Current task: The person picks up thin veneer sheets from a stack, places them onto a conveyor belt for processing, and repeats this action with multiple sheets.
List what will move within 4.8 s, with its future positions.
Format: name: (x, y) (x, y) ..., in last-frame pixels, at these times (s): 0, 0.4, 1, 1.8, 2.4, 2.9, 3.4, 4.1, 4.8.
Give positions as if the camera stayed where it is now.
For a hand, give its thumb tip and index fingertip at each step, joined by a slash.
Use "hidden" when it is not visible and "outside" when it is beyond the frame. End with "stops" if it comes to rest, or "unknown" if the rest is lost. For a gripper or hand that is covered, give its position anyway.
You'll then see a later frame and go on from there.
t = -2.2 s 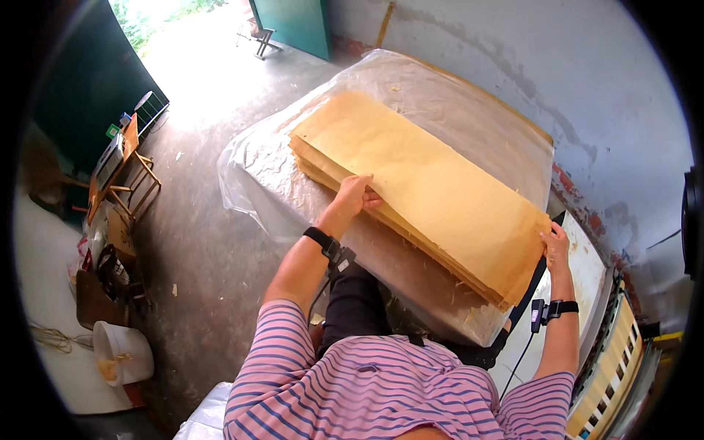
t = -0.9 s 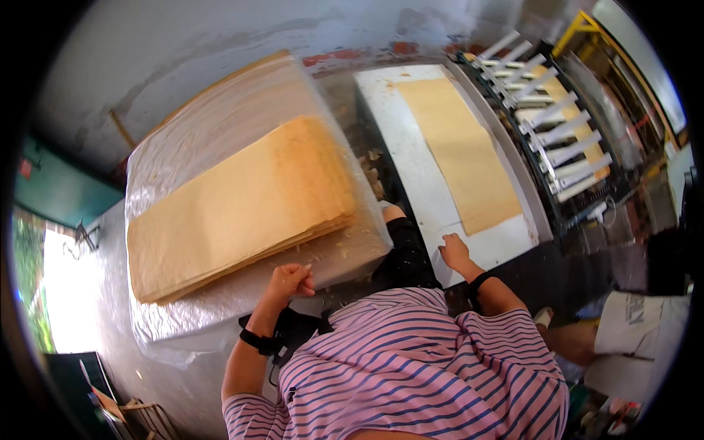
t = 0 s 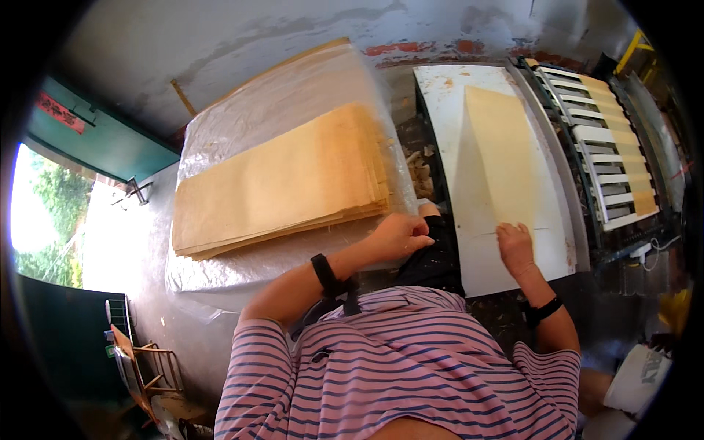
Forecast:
thin tan veneer sheet: (502, 159) (467, 207) (299, 124) (273, 192) (268, 192) (254, 199) (287, 183) (278, 188) (278, 188)
thin tan veneer sheet: (619, 137) (619, 137) (619, 137) (619, 137) (619, 137) (619, 137) (619, 137) (514, 154) (515, 87)
left hand: (429, 240)/(423, 235) (473, 262)/(471, 252) (199, 146)/(194, 145) (218, 217)/(222, 216) (207, 227)/(211, 228) (211, 233)/(213, 233) (229, 232)/(237, 243) (335, 217)/(337, 228) (341, 212)/(346, 224)
right hand: (503, 237)/(499, 230) (490, 290)/(489, 279) (474, 221)/(479, 205) (411, 183)/(411, 183) (377, 187)/(382, 181) (323, 184)/(329, 172) (450, 213)/(454, 209) (506, 252)/(513, 246) (535, 63)/(534, 63)

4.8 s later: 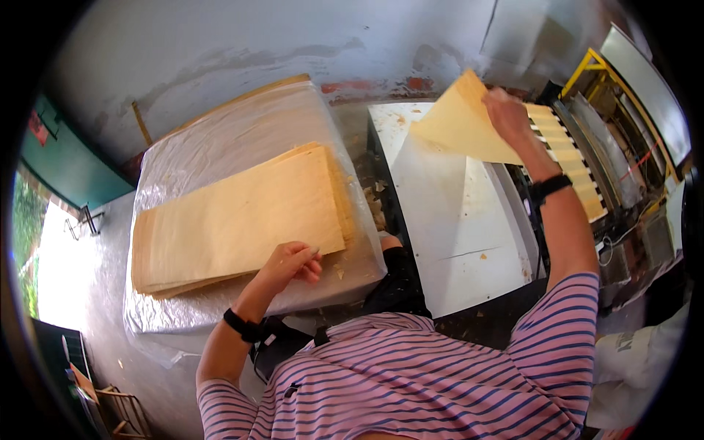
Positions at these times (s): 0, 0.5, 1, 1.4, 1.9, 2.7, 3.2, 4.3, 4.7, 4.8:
thin tan veneer sheet: (468, 123) (494, 22) (341, 56) (186, 165) (227, 232) (229, 232) (223, 228) (238, 219) stops
thin tan veneer sheet: (570, 159) (570, 159) (570, 159) (570, 159) (570, 159) (570, 159) (570, 159) (570, 159) (464, 184) (462, 182)
left hand: (313, 247)/(317, 258) (355, 194)/(386, 220) (183, 137)/(198, 123) (109, 222)/(109, 209) (161, 257)/(169, 251) (168, 275)/(173, 278) (218, 265)/(208, 264) (318, 255)/(299, 211) (356, 259)/(354, 217) (368, 260)/(370, 221)
right hand: (491, 102)/(489, 102) outside outside (355, 86)/(353, 76) (344, 160)/(345, 148) (349, 163)/(350, 151) (368, 164)/(368, 151) (441, 284)/(448, 272) (466, 260)/(467, 254) (465, 257)/(464, 252)

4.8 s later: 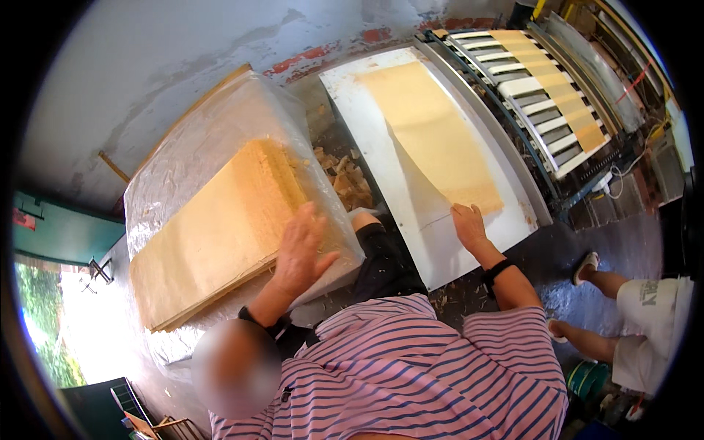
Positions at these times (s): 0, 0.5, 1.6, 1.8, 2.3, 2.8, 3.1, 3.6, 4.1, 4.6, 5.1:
thin tan veneer sheet: (433, 134) (344, 235) (233, 231) (240, 228) (228, 235) (224, 233) (224, 233) (219, 231) stops
thin tan veneer sheet: (553, 86) (553, 86) (553, 86) (553, 86) (553, 86) (553, 86) (553, 86) (553, 86) (553, 86) (436, 132) (436, 178)
left hand: (335, 254)/(323, 215) (417, 253)/(421, 240) (165, 295)/(169, 293) (169, 291)/(175, 288) (173, 287)/(174, 286) (176, 290)/(180, 291) (176, 296)/(184, 299) (274, 279)/(281, 286) (294, 278)/(297, 285) stops
right hand: (457, 216)/(455, 210) (447, 292)/(443, 284) (371, 272)/(364, 260) (364, 252)/(363, 240) (326, 233)/(328, 233) (309, 207)/(313, 207) (314, 201)/(317, 200) (414, 229)/(417, 226) (450, 245)/(456, 232) (454, 225)/(463, 212) (442, 288)/(445, 269)

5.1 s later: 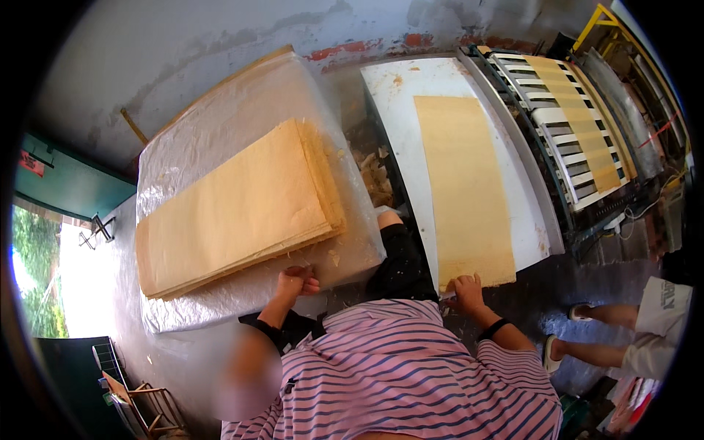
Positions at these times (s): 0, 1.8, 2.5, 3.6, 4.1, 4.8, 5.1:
thin tan veneer sheet: (466, 189) outside (236, 122) (229, 222) (234, 210) stops
thin tan veneer sheet: (579, 119) (579, 119) (579, 119) (579, 119) (579, 119) (579, 119) (477, 152)
left hand: (308, 266)/(311, 273) (155, 196)/(197, 168) (165, 176)/(167, 172) (201, 270)/(206, 272) (234, 265)/(241, 274) (333, 256)/(335, 266) (351, 249)/(352, 259)

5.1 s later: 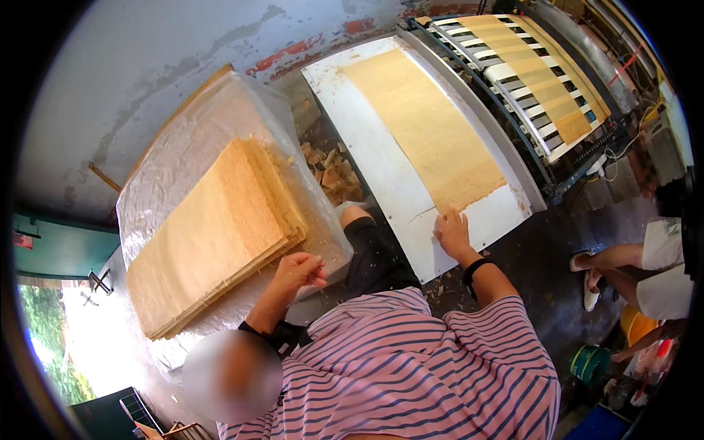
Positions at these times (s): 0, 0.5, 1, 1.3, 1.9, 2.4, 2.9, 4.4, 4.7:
thin tan veneer sheet: (427, 126) (430, 124) (431, 167) (430, 175) (420, 183) (415, 222) (211, 176) (203, 246) (203, 246)
left hand: (317, 255)/(322, 264) (329, 250)/(332, 258) (335, 252)/(339, 260) (338, 255)/(342, 262) (367, 250)/(359, 228) (359, 210)/(366, 203) (118, 252)/(116, 246) (207, 289)/(215, 297) (270, 259)/(276, 264)
right hand: (438, 232)/(443, 214) (443, 218)/(453, 203) (437, 279)/(440, 264) (438, 268)/(435, 258) (430, 252)/(429, 251) (465, 360)/(477, 354) (360, 194)/(362, 163) (385, 204)/(387, 203) (431, 247)/(436, 241)

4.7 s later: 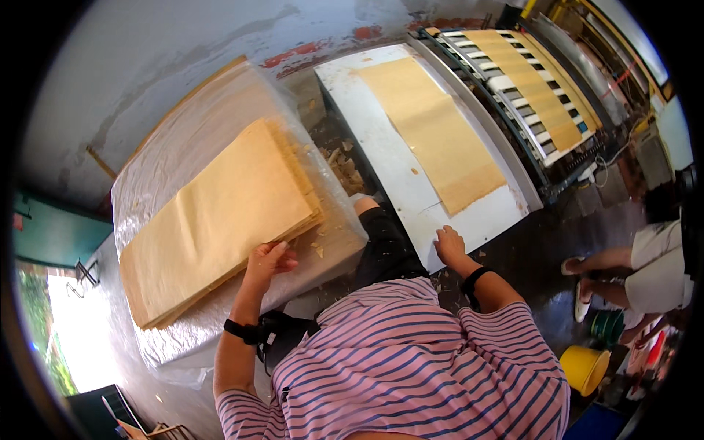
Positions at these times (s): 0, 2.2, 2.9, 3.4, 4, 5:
thin tan veneer sheet: (432, 132) (213, 72) (192, 254) (197, 240) (190, 248) (222, 213)
left hand: (284, 242)/(289, 248) (104, 155)/(115, 134) (154, 300)/(161, 293) (156, 298)/(159, 298) (157, 304)/(159, 309) (290, 245)/(265, 209)

